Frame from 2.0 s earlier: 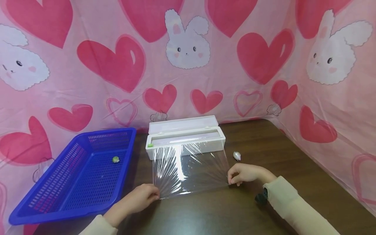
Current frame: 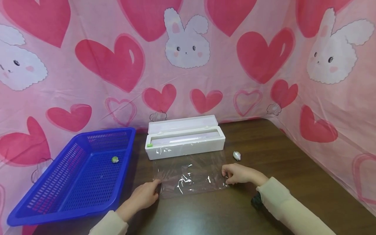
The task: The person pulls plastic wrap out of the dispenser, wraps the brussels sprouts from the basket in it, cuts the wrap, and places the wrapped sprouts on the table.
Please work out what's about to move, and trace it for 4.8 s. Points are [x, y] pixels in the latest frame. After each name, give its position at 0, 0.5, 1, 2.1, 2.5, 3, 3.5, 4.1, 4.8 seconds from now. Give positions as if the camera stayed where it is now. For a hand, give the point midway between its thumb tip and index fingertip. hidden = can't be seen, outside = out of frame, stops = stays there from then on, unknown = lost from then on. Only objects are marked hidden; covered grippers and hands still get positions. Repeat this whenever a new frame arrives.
left hand: [157, 191] [157, 187] [155, 186] [152, 187] [151, 188] [153, 187] [153, 169] [134, 139] [105, 115]

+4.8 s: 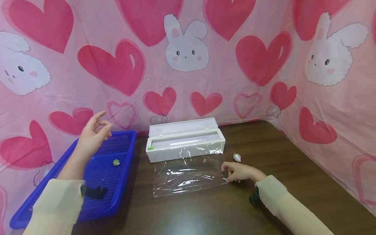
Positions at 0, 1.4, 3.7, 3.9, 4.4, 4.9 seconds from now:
green brussels sprout: [116, 163] [116, 163] [113, 162] [113, 158] [115, 145] [131, 132]
left hand: [106, 118] [107, 135] [108, 165] [108, 160] [112, 147] [128, 133]

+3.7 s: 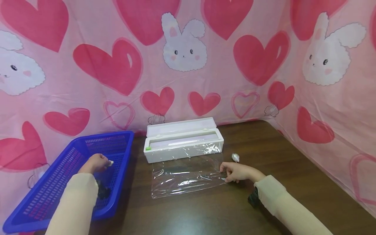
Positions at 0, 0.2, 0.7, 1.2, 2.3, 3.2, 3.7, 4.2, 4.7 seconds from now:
green brussels sprout: [110, 163] [110, 159] [112, 146] [129, 133] [166, 136] [187, 159] [193, 170] [194, 174] [194, 173]
left hand: [105, 166] [105, 161] [109, 148] [125, 134] [163, 138] [186, 161] [191, 173] [193, 174] [195, 174]

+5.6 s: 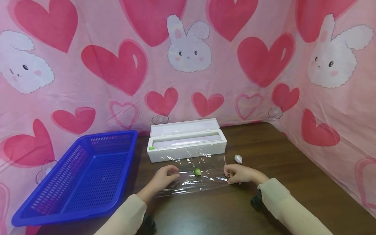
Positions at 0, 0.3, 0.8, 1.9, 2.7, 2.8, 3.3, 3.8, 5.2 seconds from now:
left hand: [179, 176] [170, 181] [162, 193] [156, 184] [157, 176] [157, 175] [157, 174] [157, 173] [156, 176]
right hand: [228, 182] [228, 182] [230, 186] [228, 178] [229, 169] [229, 168] [228, 167] [226, 166] [225, 168]

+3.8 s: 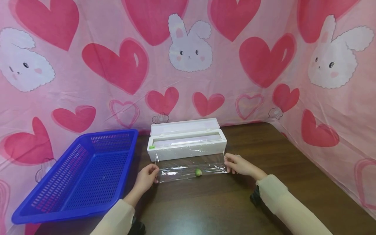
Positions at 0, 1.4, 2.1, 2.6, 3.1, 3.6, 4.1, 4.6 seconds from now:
left hand: [157, 172] [157, 175] [158, 175] [157, 176] [159, 175] [168, 166] [185, 170] [194, 173]
right hand: [226, 166] [225, 167] [225, 169] [224, 170] [224, 166] [219, 162] [211, 163] [203, 170]

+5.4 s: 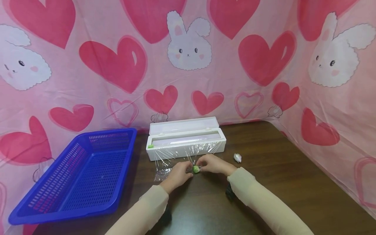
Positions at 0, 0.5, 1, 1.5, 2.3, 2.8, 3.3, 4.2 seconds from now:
green brussels sprout: [196, 169] [195, 167] [193, 165] stops
left hand: [193, 173] [191, 168] [190, 166] [191, 165] [190, 164] [189, 165] [189, 166] [180, 158]
right hand: [198, 170] [198, 166] [197, 168] [197, 164] [197, 162] [198, 164] [197, 166] [196, 159]

